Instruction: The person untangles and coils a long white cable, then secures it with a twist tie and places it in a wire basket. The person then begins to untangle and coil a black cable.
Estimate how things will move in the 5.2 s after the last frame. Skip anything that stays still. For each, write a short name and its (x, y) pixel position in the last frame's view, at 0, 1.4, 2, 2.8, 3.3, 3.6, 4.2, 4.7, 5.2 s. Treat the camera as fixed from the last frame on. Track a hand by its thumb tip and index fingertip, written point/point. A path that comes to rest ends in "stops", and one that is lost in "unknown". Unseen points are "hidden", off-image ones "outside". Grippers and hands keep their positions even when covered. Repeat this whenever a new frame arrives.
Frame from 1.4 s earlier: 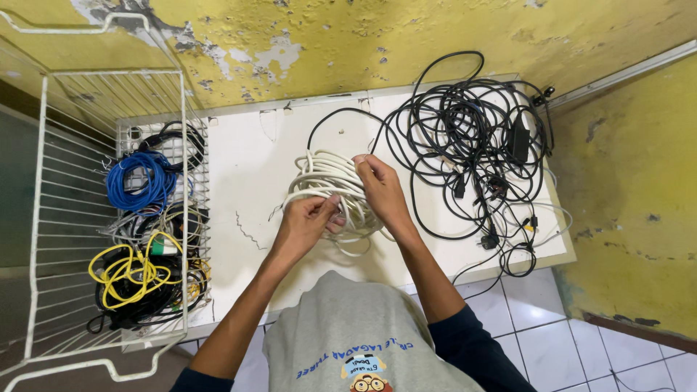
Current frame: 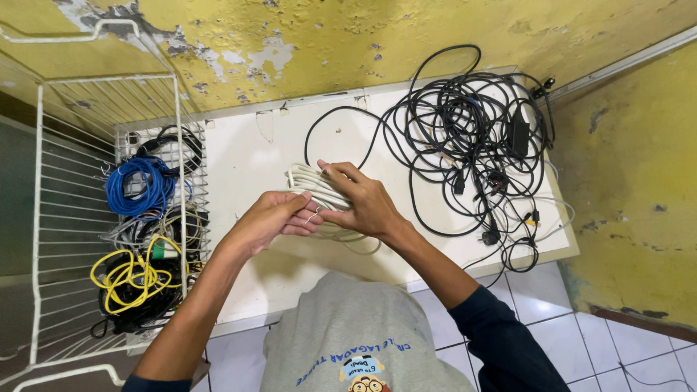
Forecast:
coiled white cable: (327, 198) (336, 227) (331, 224) (333, 215) (342, 224) (348, 228) (348, 175) (350, 210) (346, 214)
thin twist tie: (314, 216) (326, 186) (328, 179) (326, 191) (336, 211) (347, 208) (330, 166) (350, 178) (334, 185)
left hand: (307, 193)/(317, 211) (322, 191)/(322, 181) (320, 178)/(319, 169) (317, 189)/(325, 178) (327, 210)/(325, 198) (339, 211)/(325, 197) (332, 166)/(313, 174) (326, 194)/(345, 182) (329, 186)/(324, 181)
right hand: (320, 217)/(321, 163) (328, 220)/(320, 187) (327, 192)/(318, 180) (332, 194)/(334, 189) (341, 210)/(353, 190) (346, 207)/(367, 184) (334, 179)/(366, 158) (348, 197)/(369, 162) (344, 190)/(371, 166)

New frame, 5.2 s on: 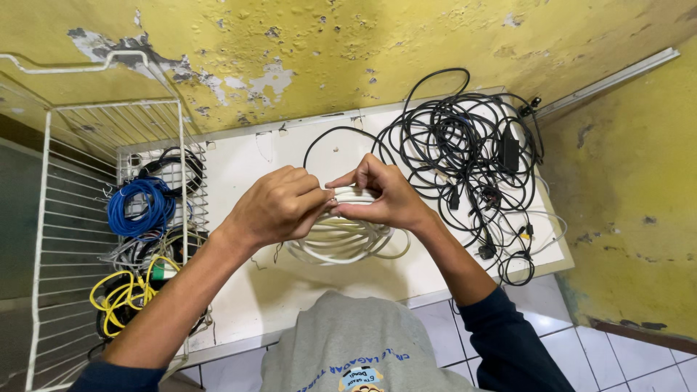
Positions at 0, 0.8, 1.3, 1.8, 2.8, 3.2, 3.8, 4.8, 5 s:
coiled white cable: (343, 231) (335, 163) (333, 145) (326, 156) (352, 215) (360, 200) (292, 212) (255, 162) (252, 159)
left hand: (326, 205)/(321, 200) (253, 218)/(313, 203) (306, 218)/(308, 193) (295, 206)/(294, 192) (260, 188)/(383, 195) (308, 205)/(318, 219) (266, 217)/(270, 215) (239, 159)/(245, 158) (240, 168)/(223, 164)
right hand: (340, 208)/(365, 185) (406, 133)/(411, 140) (407, 135)/(402, 127) (361, 165)/(383, 138) (383, 187)/(383, 170) (391, 174)/(398, 150) (333, 181)/(331, 168) (287, 141)/(285, 120) (280, 133)/(283, 115)

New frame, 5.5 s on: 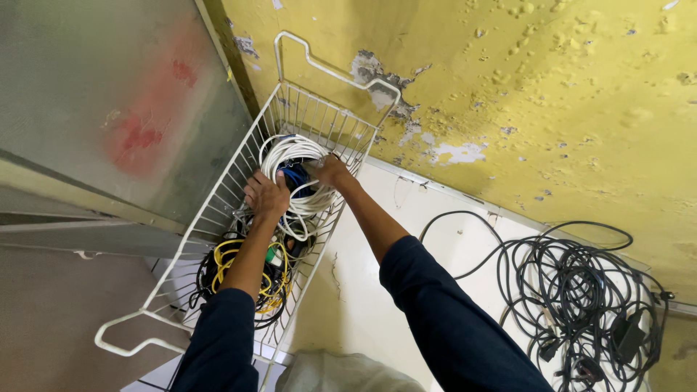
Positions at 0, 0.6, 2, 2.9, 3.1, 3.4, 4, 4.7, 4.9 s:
coiled white cable: (297, 177) (248, 150) (203, 174) stops
thick black cable: (553, 292) (553, 292) (460, 181) (431, 167) (397, 160) (339, 148) (256, 172) (354, 185) (346, 205)
left hand: (282, 174)/(257, 172) (271, 179)/(262, 154) (352, 268)/(351, 260) (383, 147)/(391, 152) (351, 133)/(355, 141) (264, 115)/(270, 131) (137, 162)/(155, 179) (307, 193)/(314, 185) (336, 216)/(326, 196)
right hand: (300, 166)/(322, 164) (272, 161)/(267, 149) (444, 185)/(449, 180) (388, 216)/(400, 198) (397, 217)/(414, 202) (395, 215)/(420, 195) (463, 183)/(459, 183) (382, 197)/(361, 193) (326, 259)/(319, 250)

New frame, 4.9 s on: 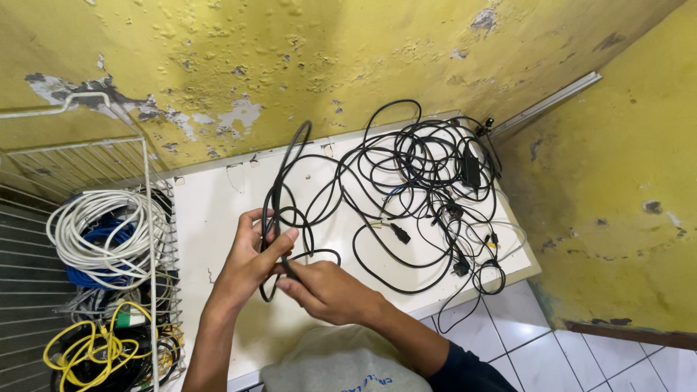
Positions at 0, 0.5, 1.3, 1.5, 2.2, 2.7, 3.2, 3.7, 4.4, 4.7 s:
thick black cable: (289, 223) (219, 228) (244, 218) (284, 225) (271, 243) (258, 247) (324, 246) (331, 255) (342, 257) (339, 257)
left hand: (286, 235)/(273, 215) (126, 250)/(131, 229) (195, 228)/(180, 213) (281, 243)/(255, 200) (261, 217)/(256, 199) (241, 214)/(232, 197) (316, 249)/(316, 216) (358, 289)/(357, 242) (280, 223)/(292, 232) (172, 209)/(195, 224)
right hand: (282, 281)/(275, 272) (337, 227)/(365, 203) (396, 208)/(383, 212) (349, 231)/(341, 225) (364, 231)/(356, 230) (392, 220)/(394, 220) (506, 156)/(511, 148) (397, 174)/(398, 165) (381, 205)/(377, 197) (448, 189)/(446, 181)

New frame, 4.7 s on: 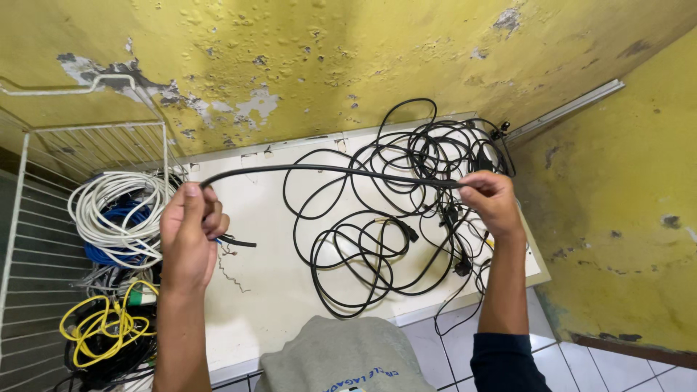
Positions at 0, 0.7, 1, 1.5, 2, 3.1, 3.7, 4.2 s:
thick black cable: (351, 248) (353, 240) (341, 234) (322, 234) (298, 242) (339, 239) (325, 243) (312, 248)
left hand: (195, 188)/(215, 204) (281, 218)/(285, 201) (320, 233)/(326, 232) (304, 222)/(333, 220) (212, 179)/(226, 209) (322, 214)/(323, 242) (307, 242)/(290, 265) (259, 249)/(249, 276)
right hand: (463, 189)/(463, 182) (366, 232)/(364, 215) (344, 236)/(343, 218) (322, 248)/(317, 227) (343, 283)/(344, 287) (364, 223)/(365, 221) (322, 236)/(347, 198) (330, 234)/(320, 214)

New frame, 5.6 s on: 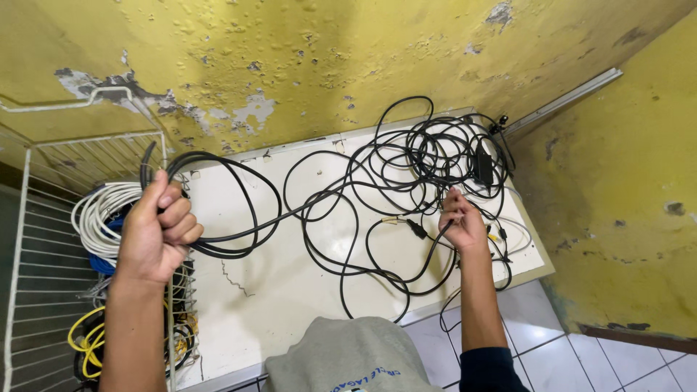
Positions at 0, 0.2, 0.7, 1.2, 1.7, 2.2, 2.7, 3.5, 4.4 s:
thick black cable: (245, 212) (258, 209) (322, 213) (330, 217) (308, 217) (320, 209) (330, 203) (261, 173) (333, 201)
left hand: (156, 171)/(161, 203) (207, 177)/(208, 206) (321, 200)/(315, 208) (311, 202)/(308, 226) (256, 178)/(263, 195) (239, 158)/(272, 184) (262, 162)/(286, 182) (178, 130)/(201, 152) (317, 205)/(312, 215)
right hand: (459, 191)/(454, 190) (462, 195)/(450, 183) (349, 226)/(340, 215) (342, 221)/(368, 200) (365, 230)/(368, 230) (397, 199)/(387, 220) (398, 182)/(388, 195) (426, 252)/(431, 271) (382, 214)/(372, 209)

